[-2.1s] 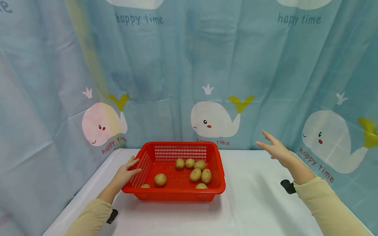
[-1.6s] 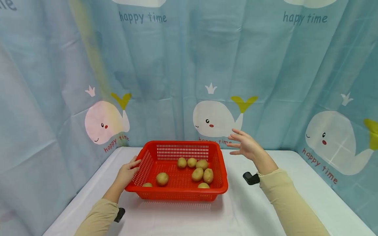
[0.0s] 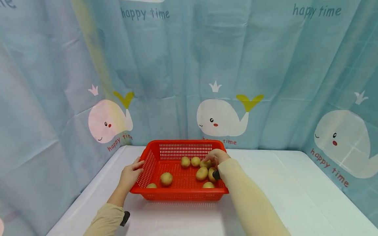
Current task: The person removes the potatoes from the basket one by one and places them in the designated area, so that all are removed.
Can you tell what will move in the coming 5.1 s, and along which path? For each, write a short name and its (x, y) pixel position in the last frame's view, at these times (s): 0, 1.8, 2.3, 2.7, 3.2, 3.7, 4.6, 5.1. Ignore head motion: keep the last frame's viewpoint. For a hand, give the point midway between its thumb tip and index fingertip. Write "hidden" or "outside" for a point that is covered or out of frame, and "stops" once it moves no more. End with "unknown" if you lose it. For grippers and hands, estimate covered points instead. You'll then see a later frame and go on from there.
large oblong potato: (206, 163) (200, 157) (206, 152) (213, 152) (221, 151) (229, 151) (247, 152) (256, 154)
right hand: (204, 162) (196, 155) (200, 151) (208, 150) (216, 148) (224, 148) (243, 150) (252, 152)

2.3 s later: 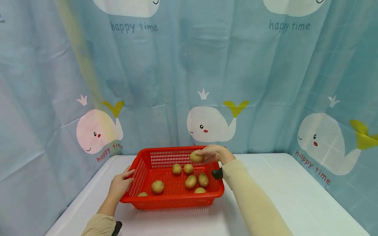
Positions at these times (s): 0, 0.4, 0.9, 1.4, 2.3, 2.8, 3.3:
large oblong potato: (197, 157) (204, 156) (211, 155) (219, 154) (236, 155) (245, 156) (257, 156)
right hand: (191, 156) (199, 155) (206, 153) (215, 152) (232, 154) (241, 155) (253, 155)

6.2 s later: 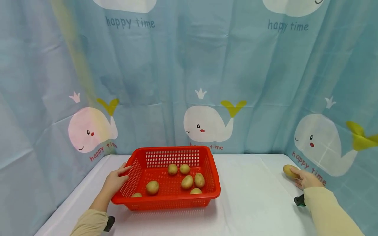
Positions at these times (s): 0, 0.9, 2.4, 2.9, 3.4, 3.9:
right hand: (291, 172) (297, 177) unknown

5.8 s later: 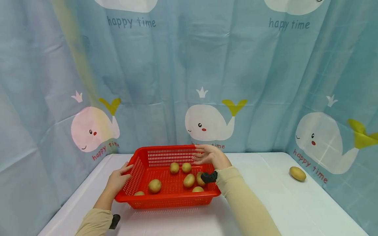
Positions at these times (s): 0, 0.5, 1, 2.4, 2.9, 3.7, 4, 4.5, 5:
small yellow potato: (187, 168) (187, 168) (187, 168) (187, 169) (187, 163) (192, 154) (196, 152) (205, 151) (218, 151)
right hand: (192, 149) (188, 157) (187, 162) (184, 169) (183, 163) (189, 154) (193, 152) (202, 149) (215, 151)

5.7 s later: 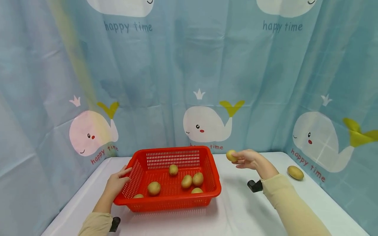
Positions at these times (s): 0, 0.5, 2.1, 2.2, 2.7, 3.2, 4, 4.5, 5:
small yellow potato: (232, 156) (243, 160) hidden (275, 173) stops
right hand: (229, 157) (240, 160) unknown

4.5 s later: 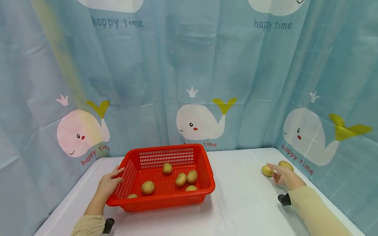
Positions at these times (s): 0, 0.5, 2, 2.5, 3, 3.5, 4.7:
oval potato: (192, 176) (192, 176) (192, 176) (192, 176) (192, 176) (191, 180) (184, 172)
right hand: (270, 170) (267, 159) (200, 144) (187, 159) (184, 165) (185, 176) (180, 167)

